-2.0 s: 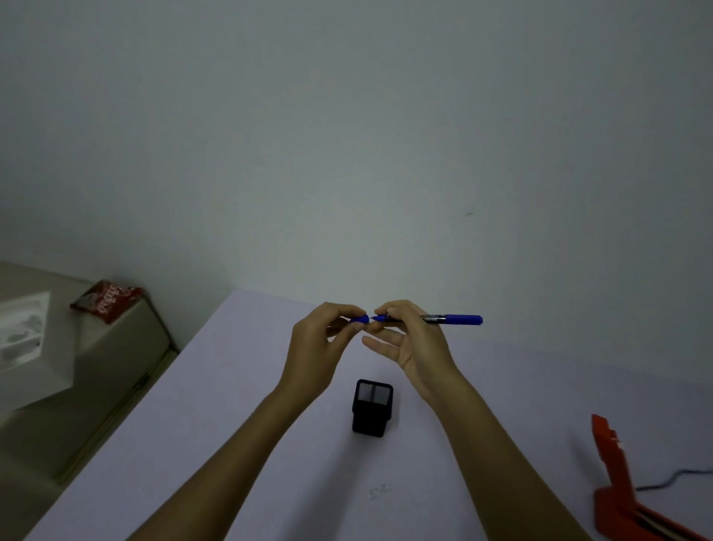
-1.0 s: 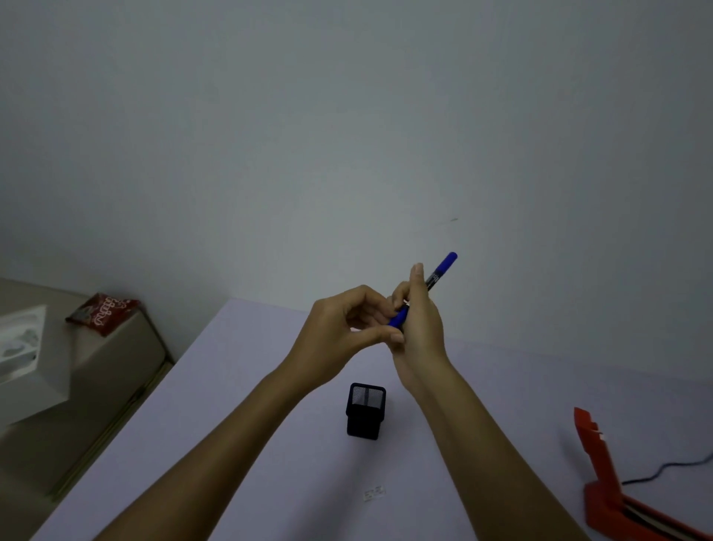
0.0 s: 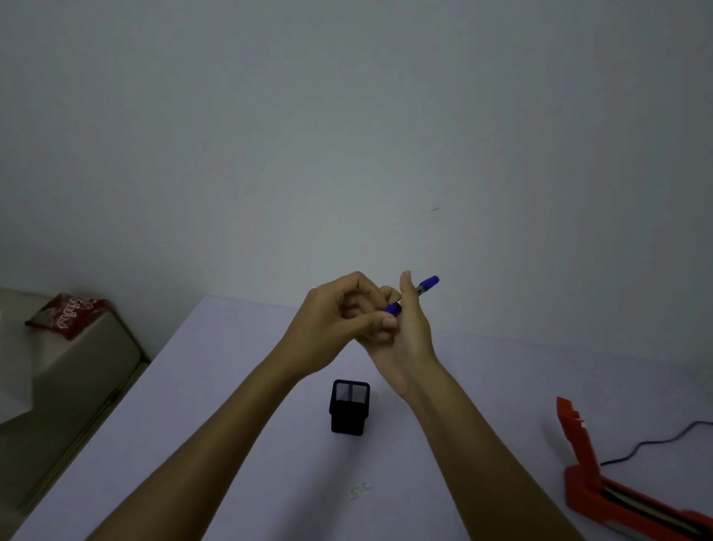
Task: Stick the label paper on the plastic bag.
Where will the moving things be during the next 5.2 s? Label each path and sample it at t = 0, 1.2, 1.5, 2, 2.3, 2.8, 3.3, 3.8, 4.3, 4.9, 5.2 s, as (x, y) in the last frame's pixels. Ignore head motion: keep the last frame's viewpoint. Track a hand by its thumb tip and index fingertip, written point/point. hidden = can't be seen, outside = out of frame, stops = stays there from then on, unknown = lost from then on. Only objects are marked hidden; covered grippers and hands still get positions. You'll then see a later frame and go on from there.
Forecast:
blue marker pen: (411, 296) (361, 397) (355, 395) stops
white label sticker with writing: (359, 490) (359, 490) (359, 490) (359, 490) (359, 490) (350, 429) (338, 341) (335, 346) (333, 345) (338, 345) (341, 346)
left hand: (391, 319)/(380, 309) (322, 396)/(321, 394) (323, 415)/(322, 414) (341, 475)/(343, 479) (361, 487)/(352, 479) (353, 452)/(355, 460) (339, 372)/(341, 350) (335, 369)/(335, 354) (335, 361)/(337, 352) (339, 369)/(342, 356) (342, 366)/(345, 355)
right hand: (403, 271)/(382, 307) (361, 396)/(369, 392) (386, 464)/(378, 445) outside/(376, 508) outside/(374, 506) (366, 461)/(361, 452) (344, 354)/(339, 349) (345, 360)/(334, 355) (346, 360)/(333, 353) (349, 359)/(338, 353) (351, 358)/(342, 352)

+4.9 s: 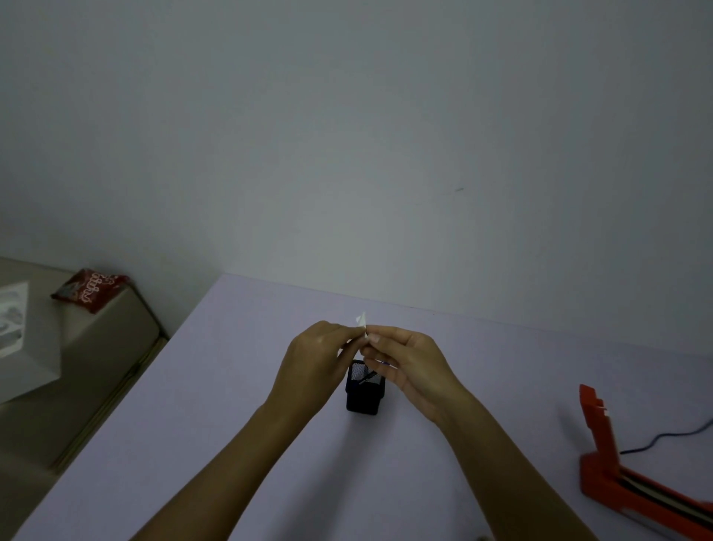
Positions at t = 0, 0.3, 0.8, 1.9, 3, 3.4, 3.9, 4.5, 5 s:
white label sticker with writing: (362, 322) (365, 323) (369, 325) (368, 327) (365, 334) (368, 332) (369, 334) (370, 334) (380, 357)
left hand: (362, 347)/(365, 334) (365, 344)/(367, 333) (363, 347)/(370, 335) (362, 346)/(369, 337) (363, 337)/(371, 324) (357, 335)/(368, 322) (355, 334)/(369, 324) (364, 335)/(369, 324) (329, 388)/(332, 386)
right hand: (372, 337)/(360, 331) (374, 337)/(364, 331) (377, 339)/(367, 333) (374, 342)/(365, 335) (370, 327)/(363, 321) (371, 330)/(364, 320) (373, 329)/(364, 322) (370, 331)/(376, 315) (396, 356)/(400, 342)

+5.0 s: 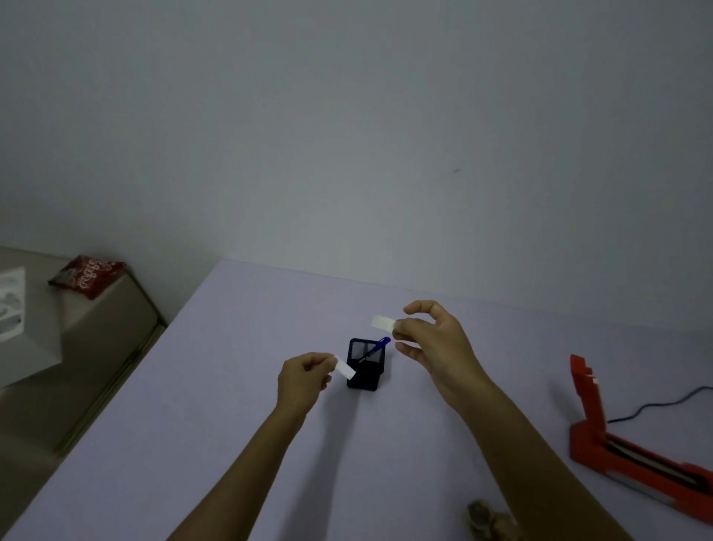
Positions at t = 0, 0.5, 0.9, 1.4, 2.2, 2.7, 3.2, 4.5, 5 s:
white label sticker with writing: (383, 323) (399, 359) (424, 368) (483, 393) (493, 475) (487, 488) stops
white label backing paper: (344, 368) (345, 423) stops
left hand: (332, 361)/(335, 359) (343, 384)/(347, 378) (418, 371)/(423, 359) (478, 384)/(478, 381) (486, 463)/(487, 473) (478, 476)/(475, 481) (479, 482)/(473, 482) (475, 483)/(470, 481) (501, 516)/(478, 492)
right hand: (397, 325)/(401, 312) (411, 360)/(416, 346) (427, 364)/(438, 345) (493, 393)/(492, 384) (506, 476)/(504, 480) (503, 490)/(507, 498) (499, 490)/(505, 485) (503, 483)/(507, 482) (509, 524)/(503, 497)

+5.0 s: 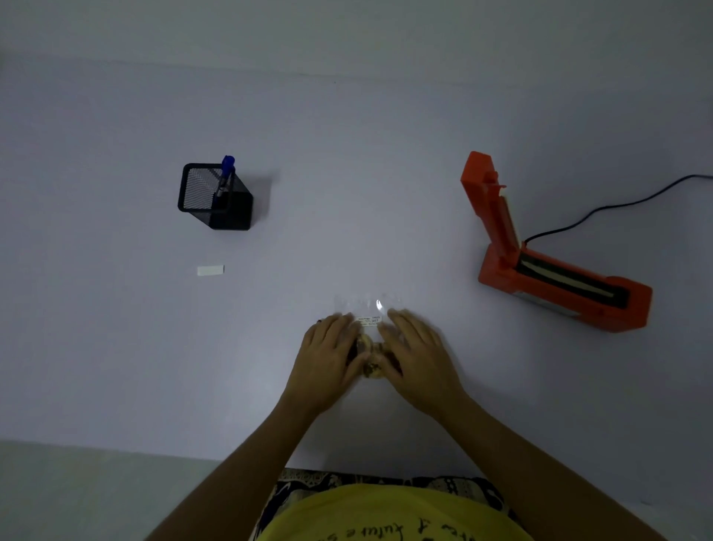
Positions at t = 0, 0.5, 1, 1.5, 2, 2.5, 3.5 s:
white label sticker with writing: (370, 321) (357, 239) (344, 166) stops
clear plastic bag of dried slices: (371, 348) (359, 265) (347, 187) stops
orange heat sealer: (560, 288) (560, 288) (560, 288) (560, 288) (560, 288) (568, 283) (508, 183)
left hand: (368, 350)/(357, 325) (346, 284)/(342, 252) (331, 200)/(326, 167) (357, 257)/(344, 212) (466, 255)/(466, 186) (528, 273)/(508, 213) (499, 214)/(509, 146)
right hand: (381, 353)/(384, 327) (367, 285)/(372, 254) (353, 207)/(361, 178) (366, 311)/(376, 272) (624, 348)/(679, 296) (625, 329)/(639, 290) (568, 218)/(576, 166)

